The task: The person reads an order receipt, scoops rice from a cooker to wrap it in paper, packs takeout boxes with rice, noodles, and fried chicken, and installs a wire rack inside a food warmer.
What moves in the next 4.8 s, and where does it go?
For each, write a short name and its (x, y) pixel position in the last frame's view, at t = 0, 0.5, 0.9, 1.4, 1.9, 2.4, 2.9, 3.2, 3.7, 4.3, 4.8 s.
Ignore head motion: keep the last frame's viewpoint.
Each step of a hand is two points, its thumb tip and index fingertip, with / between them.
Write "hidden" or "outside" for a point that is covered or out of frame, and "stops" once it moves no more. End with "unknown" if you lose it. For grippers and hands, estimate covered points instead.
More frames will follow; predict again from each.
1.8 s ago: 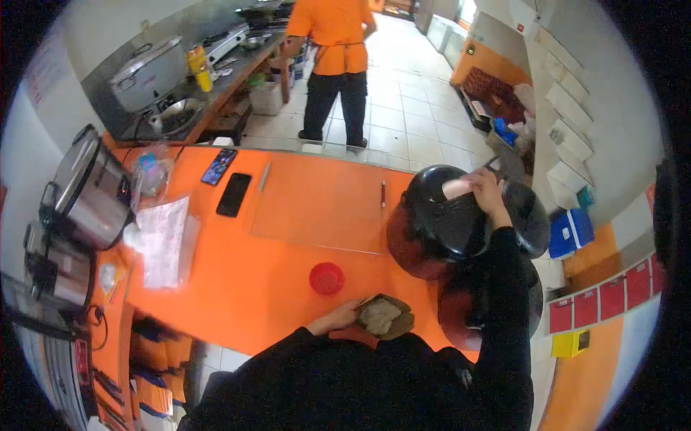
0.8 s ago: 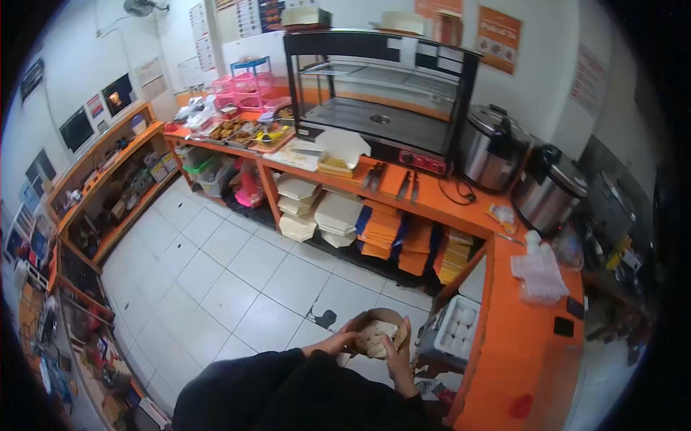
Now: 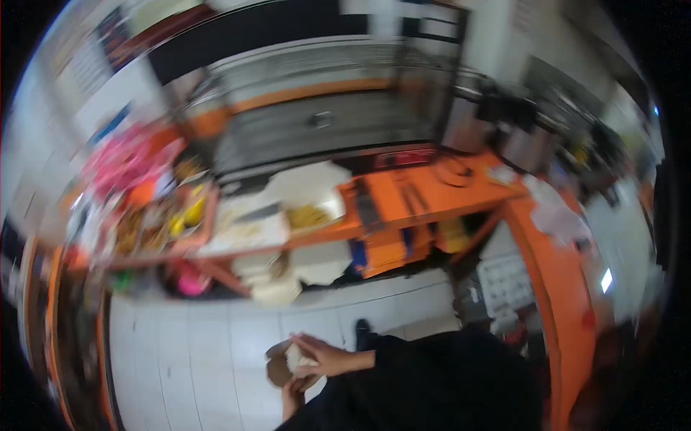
brown paper box of rice: (290, 363) (288, 247) (257, 244) (142, 206) (159, 175) stops
left hand: (292, 380)/(301, 372) (274, 264)/(284, 264) (255, 273)/(247, 258) (132, 217)/(140, 216) (149, 175)/(155, 176) (156, 202)/(154, 201) (165, 197)/(155, 194) (164, 196)/(156, 194) (148, 223)/(149, 214) (154, 199)/(154, 195) (198, 210)/(194, 204)
right hand: (300, 367)/(291, 336) (311, 205)/(291, 216) (266, 205)/(267, 201) (168, 220)/(170, 219) (182, 226)/(184, 226) (164, 220)/(166, 220) (166, 220)/(169, 220) (164, 213)/(166, 214) (150, 215)/(151, 213) (153, 213)/(162, 211) (206, 161)/(203, 158)

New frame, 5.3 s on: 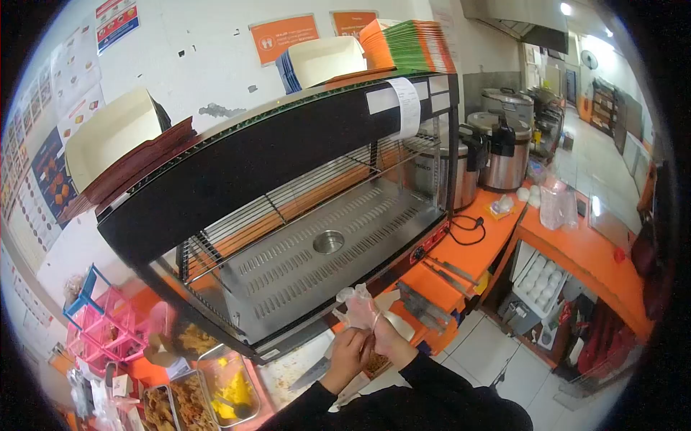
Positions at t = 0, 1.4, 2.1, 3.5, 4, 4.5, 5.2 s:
left hand: (371, 339)/(369, 333) (193, 419)/(192, 416) (180, 430)/(179, 427) outside outside stops
right hand: (370, 297)/(352, 296) (212, 386)/(210, 378) (217, 375)/(216, 369) (190, 380)/(194, 377) (195, 387)/(190, 378) (196, 411)/(189, 393) (191, 392)/(184, 382)

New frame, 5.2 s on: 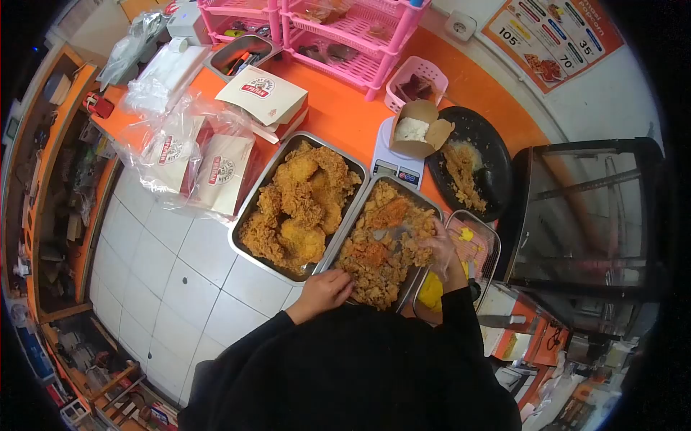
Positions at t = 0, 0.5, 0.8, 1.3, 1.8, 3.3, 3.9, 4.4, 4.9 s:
handful of fried chicken bits: (422, 246) (470, 113) (454, 107) (440, 103) (461, 94) (461, 105) (445, 197) hidden hidden
right hand: (421, 244)/(424, 221) (463, 124)/(467, 98) (444, 111)/(452, 91) (435, 113)/(444, 95) (447, 101)/(459, 87) (443, 113)/(457, 97) (437, 218)/(434, 196) (423, 217)/(422, 205) (400, 211)/(395, 200)

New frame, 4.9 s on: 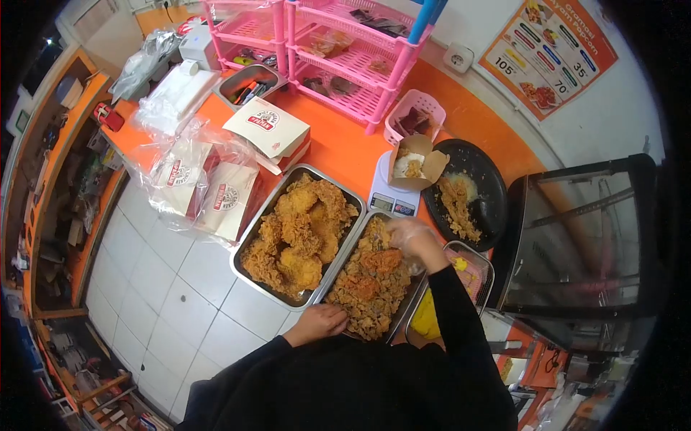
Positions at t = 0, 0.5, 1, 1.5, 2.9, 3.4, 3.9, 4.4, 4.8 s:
brown paper box of rice: (413, 164) (413, 164) (413, 164) (413, 164) (371, 145) (343, 148) stops
takeout box of noodles: (514, 371) (514, 371) (514, 371) (514, 371) (514, 371) (514, 371) (499, 365) (503, 376) (510, 380)
left hand: (346, 321)/(341, 319) (344, 320)/(339, 319) (344, 320)/(339, 319) (344, 319)/(337, 320) (345, 320)/(336, 320) (343, 319)/(337, 319) (348, 321)/(347, 317) (392, 352)/(387, 351) (484, 422)/(488, 411)
right hand: (395, 242)/(391, 232) (401, 238)/(399, 228) (386, 236)/(389, 231) (393, 217)/(395, 213) (386, 152)/(390, 153) (480, 301)/(481, 300) (498, 378)/(492, 375) (500, 395)/(498, 385) (524, 388)/(523, 374)

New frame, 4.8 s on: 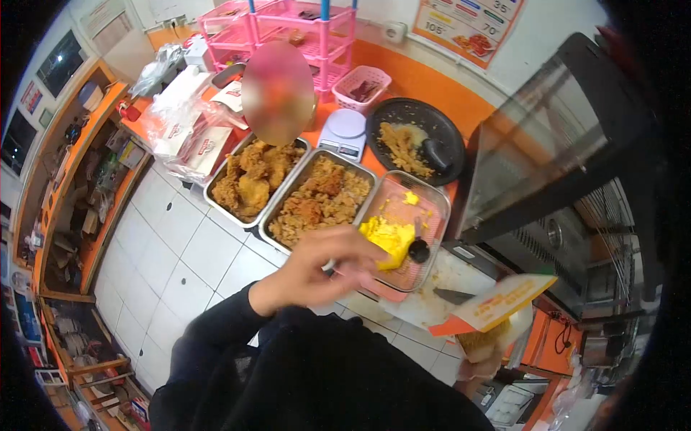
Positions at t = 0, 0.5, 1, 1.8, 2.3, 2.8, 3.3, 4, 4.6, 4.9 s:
takeout box of noodles: (491, 329) (357, 136) (345, 124) (340, 132) (337, 131) (331, 126) (320, 109) (323, 112) (331, 123) (342, 141)
left hand: (374, 278)/(379, 263) (134, 96)/(163, 101) (273, 117)/(277, 115) (276, 115)/(278, 113) (270, 117)/(271, 114) (273, 120)/(277, 105) (292, 103)/(298, 93) (298, 89)/(305, 83) (279, 123)/(282, 116) (277, 110)/(281, 109)
right hand: (509, 333)/(505, 318) (366, 146)/(359, 141) (362, 123)/(358, 124) (355, 119)/(359, 123) (359, 119)/(362, 123) (363, 115)/(376, 111) (348, 143)/(353, 148) (351, 150)/(362, 148) (362, 127)/(366, 129) (367, 154)/(371, 159)

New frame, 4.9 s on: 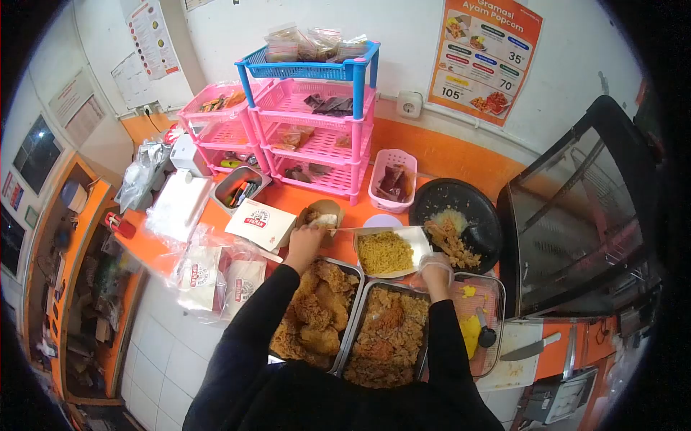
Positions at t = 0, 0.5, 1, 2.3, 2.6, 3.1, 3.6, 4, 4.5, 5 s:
brown paper box of rice: (322, 221) (319, 215) (319, 215) (319, 215) (319, 215) (318, 215) (314, 201) stops
takeout box of noodles: (391, 252) (391, 249) (372, 224) stops
left hand: (317, 236)/(319, 234) (361, 255)/(349, 257) (345, 228)/(340, 232) (331, 260)/(323, 256) (330, 264)/(321, 258) (329, 256)/(322, 233) (316, 247)/(311, 227) (314, 278)/(311, 262) (311, 322)/(311, 298) (315, 340)/(316, 311)
right hand: (422, 262)/(426, 266) (424, 252)/(425, 255) (402, 248)/(412, 245) (374, 280)/(372, 272) (373, 277)/(372, 273) (365, 278)/(373, 277) (363, 280)/(366, 277) (370, 278)/(371, 276) (371, 281)/(372, 275) (411, 284)/(412, 268)

